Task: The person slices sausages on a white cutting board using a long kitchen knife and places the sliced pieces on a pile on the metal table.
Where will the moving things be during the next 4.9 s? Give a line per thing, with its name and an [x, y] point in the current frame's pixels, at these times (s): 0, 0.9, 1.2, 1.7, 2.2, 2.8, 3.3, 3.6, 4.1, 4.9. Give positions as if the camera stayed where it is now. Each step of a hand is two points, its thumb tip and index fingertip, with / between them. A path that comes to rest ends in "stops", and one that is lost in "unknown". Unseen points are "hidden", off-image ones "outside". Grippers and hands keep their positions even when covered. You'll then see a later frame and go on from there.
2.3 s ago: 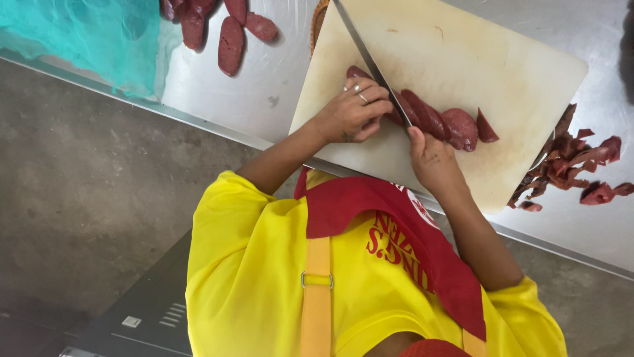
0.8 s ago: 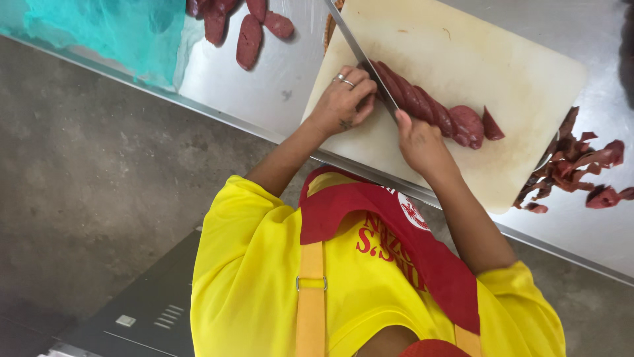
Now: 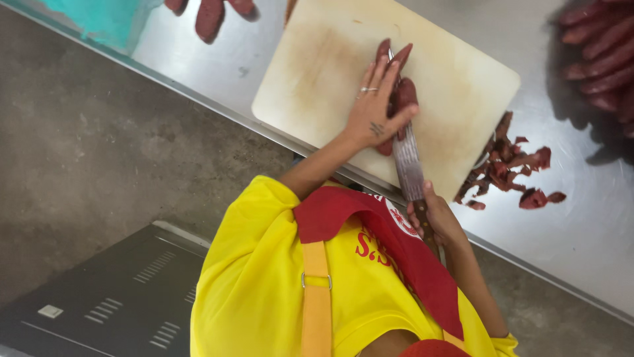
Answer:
long kitchen knife: [406, 159] outside [426, 30] [514, 108] [517, 148] [525, 127] [443, 134] [426, 147] [405, 163] [401, 165]
dark red sausage: hidden hidden hidden hidden hidden outside [375, 62] [372, 75] [373, 113] [366, 113]
left hand: [411, 112]/[391, 65] [413, 32]/outside [364, 36]/[385, 21] outside outside [413, 1]/outside [367, 147]/[380, 128] [380, 99]/[405, 76] [388, 145]/[413, 118] [397, 140]/[405, 116]
right hand: [431, 181]/[412, 211] [436, 86]/[397, 108] [413, 115]/[381, 127] [471, 167]/[431, 162] [475, 191]/[438, 180] [460, 188]/[421, 179] [418, 194]/[390, 193] [405, 207]/[382, 208] [391, 212]/[394, 222] [382, 214]/[383, 227]

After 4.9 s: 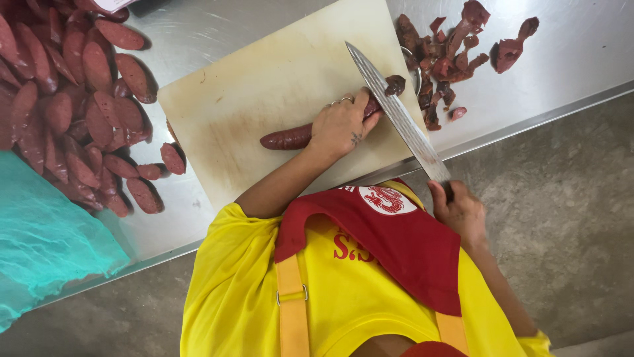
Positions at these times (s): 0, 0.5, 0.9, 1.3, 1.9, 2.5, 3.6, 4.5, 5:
long kitchen knife: [406, 127] [411, 111] [424, 145] [452, 110] [442, 130] [395, 113] [394, 121] [312, 108] [397, 122]
dark red sausage: [335, 124] [337, 124] [336, 122] [308, 127] [299, 131] [304, 131] [318, 123] [327, 114] [331, 112]
left hand: [378, 118]/[364, 94] [382, 119]/[367, 95] [382, 112]/[365, 94] [354, 127]/[336, 107] [350, 132]/[341, 125] [346, 131]/[336, 126] [344, 134]/[335, 126] [342, 134]/[337, 124] [332, 135]/[323, 124]
right hand: [431, 182]/[446, 189] [438, 171]/[437, 190] [448, 197]/[434, 226] [475, 178]/[471, 189] [507, 142]/[532, 148] [457, 121]/[471, 131] [458, 135]/[470, 138] [358, 120]/[375, 125] [465, 140]/[479, 138]

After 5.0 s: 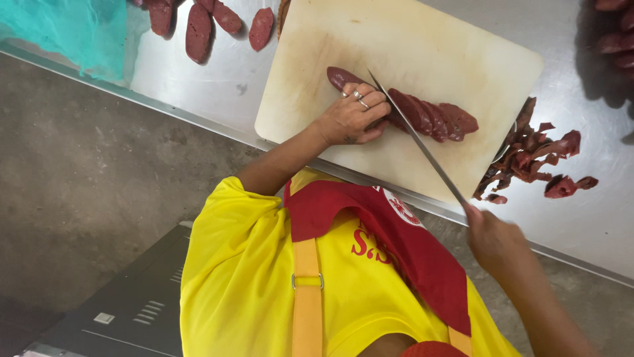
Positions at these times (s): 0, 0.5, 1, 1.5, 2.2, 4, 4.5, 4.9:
long kitchen knife: [429, 156] [416, 136] [365, 67] [403, 140] [403, 144] outside [462, 15] [518, 75]
dark red sausage: [399, 105] [412, 108] [417, 103] [420, 108] [426, 107] hidden hidden hidden
left hand: [380, 123]/[388, 110] [378, 120]/[380, 109] [374, 123]/[381, 112] [371, 116]/[374, 102] [366, 108]/[367, 97] unknown
right hand: [467, 213]/[472, 217] [462, 192]/[463, 210] [398, 116]/[404, 134] [442, 192]/[441, 201] [439, 196]/[441, 204] outside/[391, 12] [470, 78]/[436, 108] [504, 136]/[461, 149]

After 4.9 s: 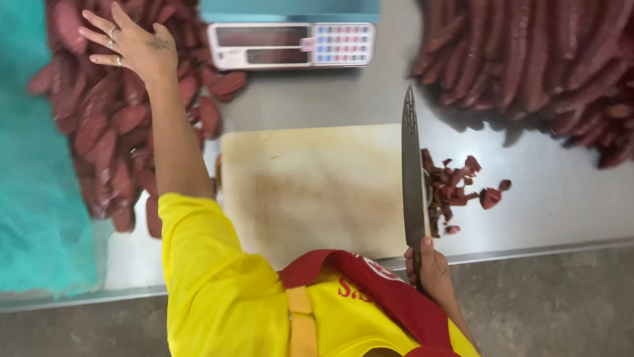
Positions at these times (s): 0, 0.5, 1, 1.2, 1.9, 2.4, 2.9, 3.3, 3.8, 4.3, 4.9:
long kitchen knife: [412, 190] [478, 208] [496, 226] [474, 223] [375, 252] [401, 289] [319, 234] [380, 282] [356, 259] [304, 231] [300, 228]
dark red sausage: hidden hidden [471, 71] [382, 151] [303, 245] [299, 250] [290, 249] [290, 249] [304, 250] [305, 246] [310, 245]
left hand: [159, 29]/[119, 5] [528, 34]/[513, 22] [474, 68]/[478, 63] [394, 166]/[390, 148] [341, 264]/[336, 240] [342, 271]/[339, 262] [336, 270]/[328, 263] [336, 269]/[326, 259] [332, 267]/[324, 259] [327, 264]/[323, 256] [322, 262]/[314, 255]
right hand: [430, 237]/[409, 257] [473, 263]/[438, 269] [484, 278]/[446, 283] [468, 287]/[433, 293] [407, 318]/[404, 330] [457, 332]/[467, 329] [368, 267]/[373, 267] [430, 315]/[436, 325] [408, 299]/[417, 307] [347, 258]/[357, 268] [347, 261]/[356, 270]

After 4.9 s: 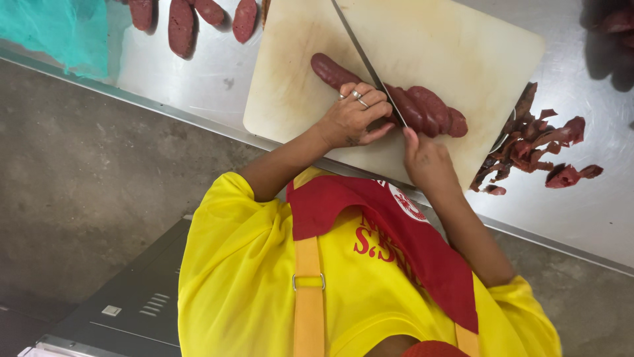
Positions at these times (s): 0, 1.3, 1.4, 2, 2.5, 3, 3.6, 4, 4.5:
long kitchen knife: [375, 77] [403, 135] [373, 90] [406, 144] [395, 113] [347, 49] [484, 138] [414, 109] outside
dark red sausage: [386, 99] [403, 105] [404, 103] [418, 105] [428, 105] [428, 97] [414, 90] [405, 82] hidden
left hand: [389, 125]/[387, 113] [368, 114]/[369, 99] [368, 114]/[369, 99] [367, 114]/[367, 100] [364, 108]/[365, 97] [364, 105]/[365, 91] [390, 46]/[392, 39] [431, 111]/[382, 61] unknown
right hand: [415, 135]/[416, 150] [442, 181]/[443, 192] [408, 139]/[411, 152] [441, 193]/[441, 202] [429, 173]/[432, 183] [384, 101]/[390, 119] [488, 179]/[453, 204] [440, 153]/[419, 184] [406, 18]/[373, 66]

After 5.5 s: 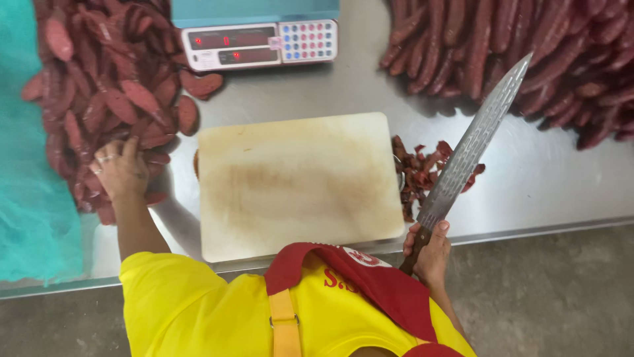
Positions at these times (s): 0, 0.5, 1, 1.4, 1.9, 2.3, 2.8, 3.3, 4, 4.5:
long kitchen knife: [461, 167] [494, 168] [500, 191] [475, 171] [356, 202] [357, 223] [308, 207] [355, 234] [351, 234] [355, 230]
dark red sausage: hidden hidden hidden [355, 114] [295, 202] [288, 213] [280, 216] [281, 218] [285, 217] [300, 215]
left hand: [146, 154]/[141, 143] [398, 14]/outside outside [355, 132]/[363, 107] [320, 213]/[318, 194] [323, 225]/[318, 215] [314, 226]/[313, 218] [315, 229]/[312, 221] [307, 228]/[305, 221] [307, 227]/[299, 220]
right hand: [449, 222]/[412, 231] [477, 225]/[438, 230] [486, 239]/[447, 242] [464, 233]/[429, 243] [396, 239]/[397, 258] [405, 243]/[417, 252] [348, 222]/[359, 230] [400, 256]/[414, 264] [395, 257]/[411, 262] [409, 256]/[421, 267]

